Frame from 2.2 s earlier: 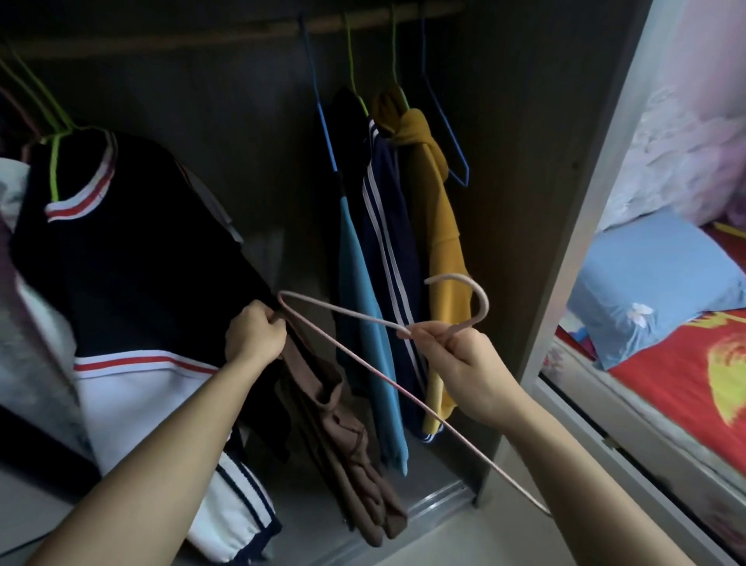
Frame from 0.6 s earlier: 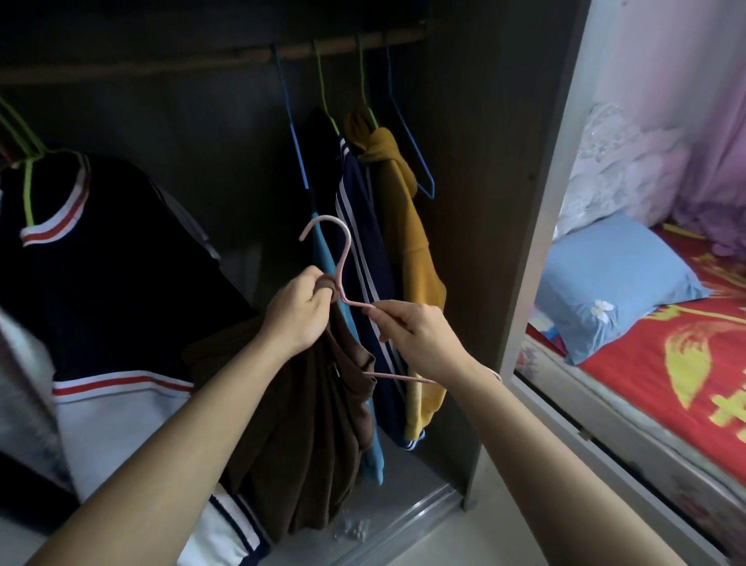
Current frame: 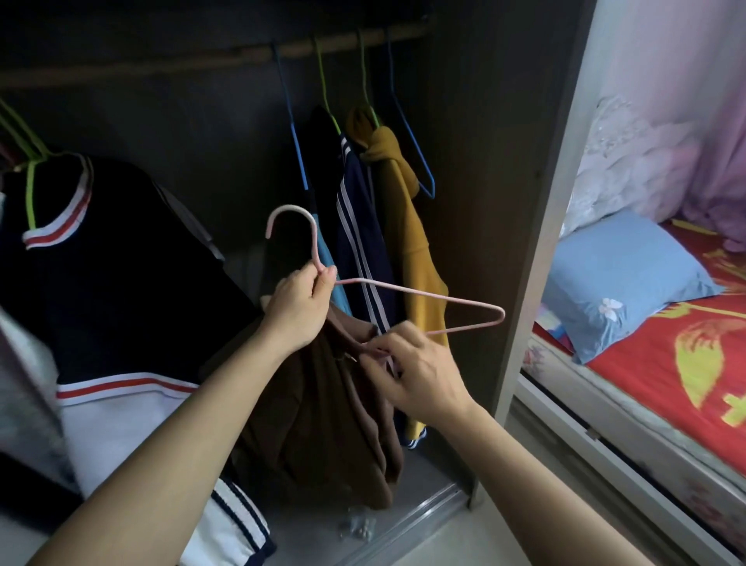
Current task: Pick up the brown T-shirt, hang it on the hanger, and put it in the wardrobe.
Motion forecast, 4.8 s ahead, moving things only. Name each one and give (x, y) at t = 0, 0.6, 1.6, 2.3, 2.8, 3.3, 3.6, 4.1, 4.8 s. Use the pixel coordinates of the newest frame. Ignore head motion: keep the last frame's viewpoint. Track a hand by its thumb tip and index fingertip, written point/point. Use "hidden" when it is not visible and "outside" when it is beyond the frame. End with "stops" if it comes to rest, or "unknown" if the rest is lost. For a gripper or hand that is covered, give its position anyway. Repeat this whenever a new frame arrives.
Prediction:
brown T-shirt: (321, 414) (320, 417) (345, 406) (389, 416) (397, 404) (396, 410) (399, 422) (387, 413) (377, 391)
pink hanger: (332, 282) (335, 280) (313, 299) (394, 327) (384, 303) (395, 301) (411, 313) (392, 306) (363, 284)
left hand: (330, 265)/(332, 285) (331, 262)/(331, 284) (314, 292)/(310, 305) (322, 324)/(330, 313) (310, 360)/(282, 341) (286, 346)/(288, 345) (278, 334)/(282, 332) (255, 355)/(268, 359) (299, 308)/(301, 307)
right hand: (368, 355)/(369, 340) (363, 359)/(361, 351) (451, 325)/(454, 330) (415, 331)/(407, 335) (403, 305)/(401, 312) (413, 295)/(399, 306) (407, 306)/(418, 328) (399, 292)/(422, 323) (412, 300)/(424, 312)

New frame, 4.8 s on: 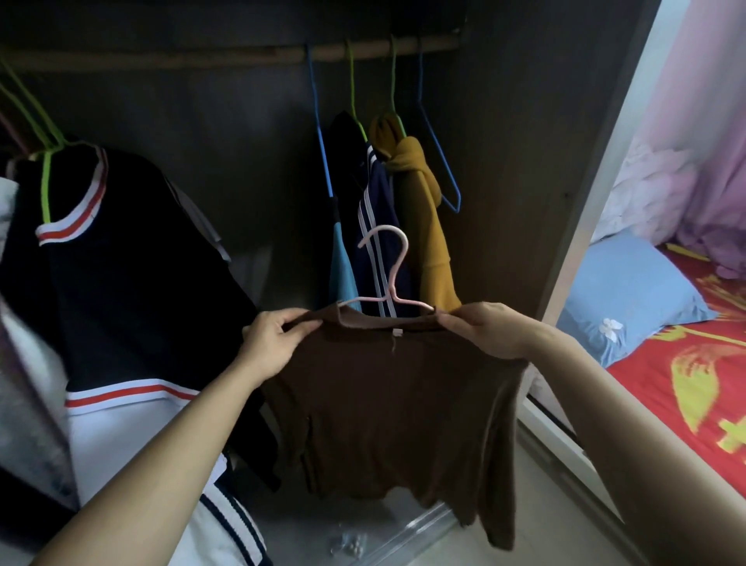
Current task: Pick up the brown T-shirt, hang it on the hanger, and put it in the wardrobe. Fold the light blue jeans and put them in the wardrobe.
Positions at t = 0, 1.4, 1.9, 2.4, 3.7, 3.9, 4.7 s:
brown T-shirt: (396, 408) (358, 417) (352, 436) (338, 399) (283, 277) (284, 282) hidden
pink hanger: (390, 298) (318, 306) (327, 317) (258, 228) (232, 114) (237, 111) hidden
left hand: (320, 317)/(320, 316) (344, 305)/(321, 315) (343, 296)/(333, 326) (219, 223)/(206, 211) (172, 136)/(140, 97) (238, 205)/(218, 172) outside
right hand: (438, 315)/(446, 327) (477, 356)/(468, 323) (428, 364)/(426, 333) (319, 267)/(308, 273) (300, 243)/(298, 221) (337, 276)/(343, 257) outside

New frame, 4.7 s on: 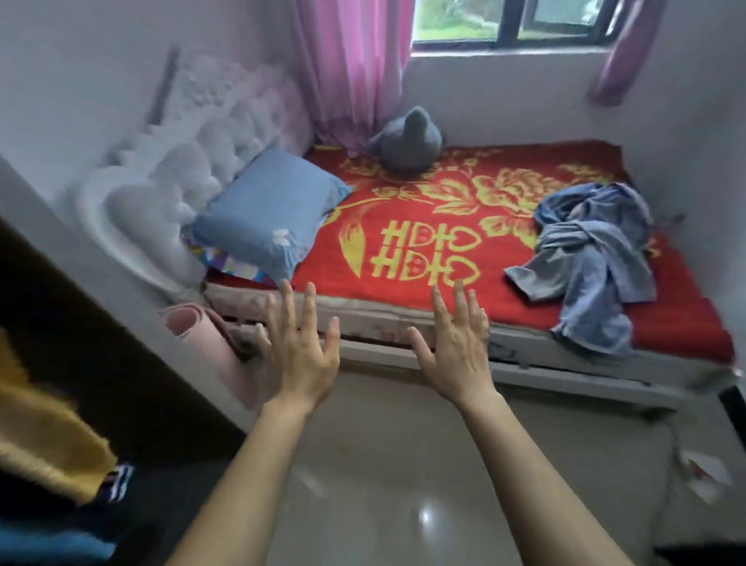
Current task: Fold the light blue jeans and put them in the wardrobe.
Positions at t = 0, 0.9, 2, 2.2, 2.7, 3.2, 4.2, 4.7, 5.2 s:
light blue cargo jeans: (597, 268) (597, 268) (597, 268) (597, 268) (616, 276) (614, 291) (604, 288) (596, 229) (546, 156)
left hand: (333, 323)/(309, 288) (525, 210)/(525, 186) (576, 266)/(575, 257) (578, 271)/(574, 261) (571, 268)/(571, 262) (626, 218)/(598, 231) (566, 251)/(571, 247) (586, 243)/(575, 247) (496, 92)/(504, 85)
right hand: (413, 330)/(438, 285) (571, 245)/(605, 224) (623, 232)/(627, 237) (640, 198)/(672, 200) (628, 244)/(632, 240) (612, 269)/(605, 270) (648, 256)/(650, 258) (639, 155)/(635, 159) outside

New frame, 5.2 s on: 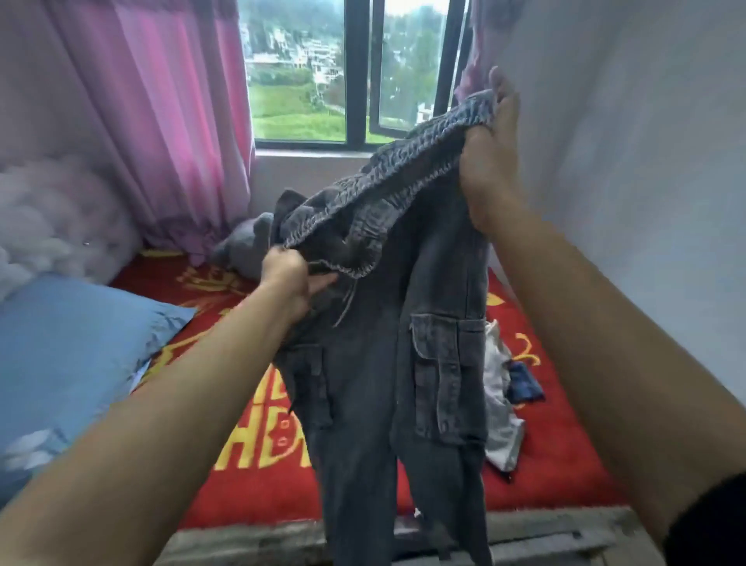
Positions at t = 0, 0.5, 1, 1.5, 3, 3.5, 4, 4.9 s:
light blue cargo jeans: (390, 327) (287, 300) (277, 289) (306, 278) (310, 143) (328, 375) (333, 442) (336, 453)
left hand: (297, 252)/(310, 237) (111, 97)/(130, 57) (154, 114)/(138, 97) (205, 178)/(208, 169) (209, 44)/(215, 67) (264, 439)/(247, 437) (260, 532)/(249, 543) (264, 506)/(254, 525)
right hand: (472, 138)/(485, 84) (442, 98)/(419, 104) (380, 99)/(390, 123) (378, 163)/(393, 174) (397, 82)/(388, 81) (382, 427)/(388, 422) (377, 519)/(382, 523) (380, 485)/(396, 497)

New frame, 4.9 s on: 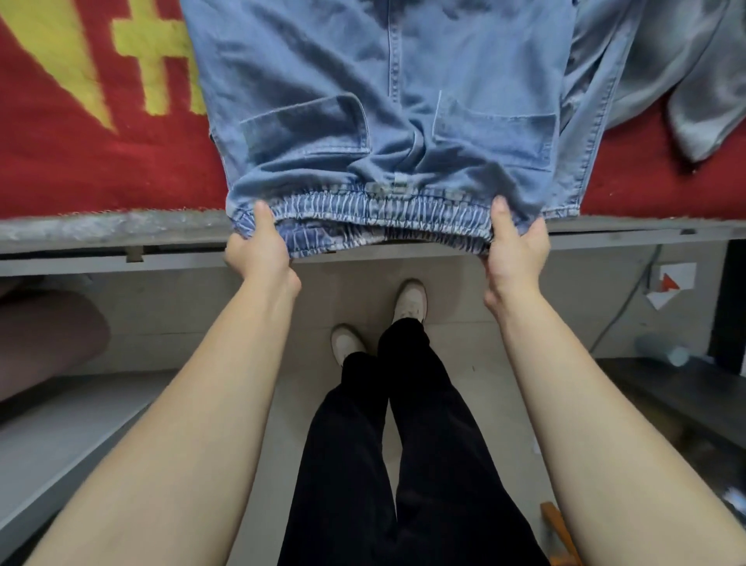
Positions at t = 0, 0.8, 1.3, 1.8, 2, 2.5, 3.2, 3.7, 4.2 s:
light blue cargo jeans: (390, 111) (382, 119) (397, 108) (328, 22) (309, 20) (292, 71) outside outside outside
left hand: (266, 204)/(259, 224) (461, 243)/(420, 201) (476, 227)/(460, 220) (313, 188)/(322, 196) (253, 193)/(263, 193) (245, 227)/(245, 230) outside outside outside
right hand: (489, 194)/(501, 205) (508, 153)/(511, 150) (539, 108)/(529, 78) outside outside (229, 84)/(226, 68) outside outside outside

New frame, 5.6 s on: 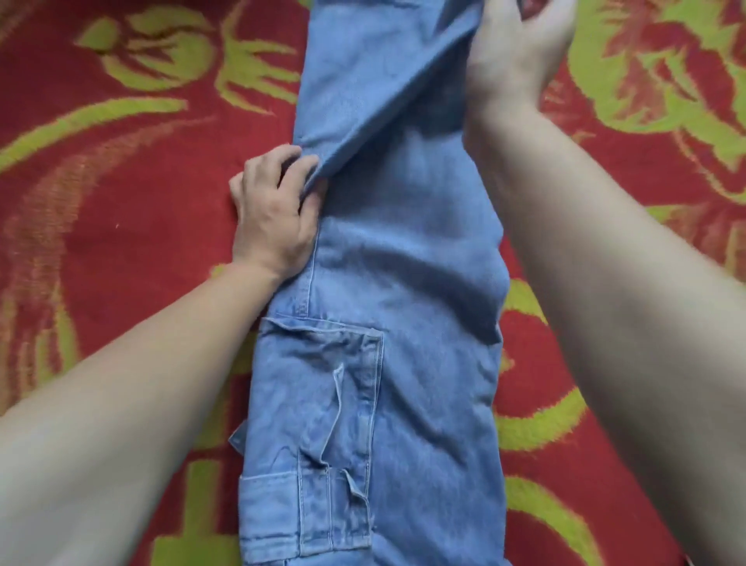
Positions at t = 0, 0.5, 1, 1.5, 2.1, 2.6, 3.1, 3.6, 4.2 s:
light blue cargo jeans: (390, 309) (393, 279) (396, 317) (396, 317) (378, 482) outside outside outside (391, 496)
left hand: (316, 182)/(313, 162) (306, 176)/(306, 143) (317, 169)/(304, 133) (253, 330)/(244, 309) outside outside outside outside (319, 564)/(317, 544)
right hand: (460, 15)/(473, 8) (384, 80)/(417, 35) (371, 140)/(405, 90) (407, 355)/(463, 308) outside outside outside outside outside/(487, 559)

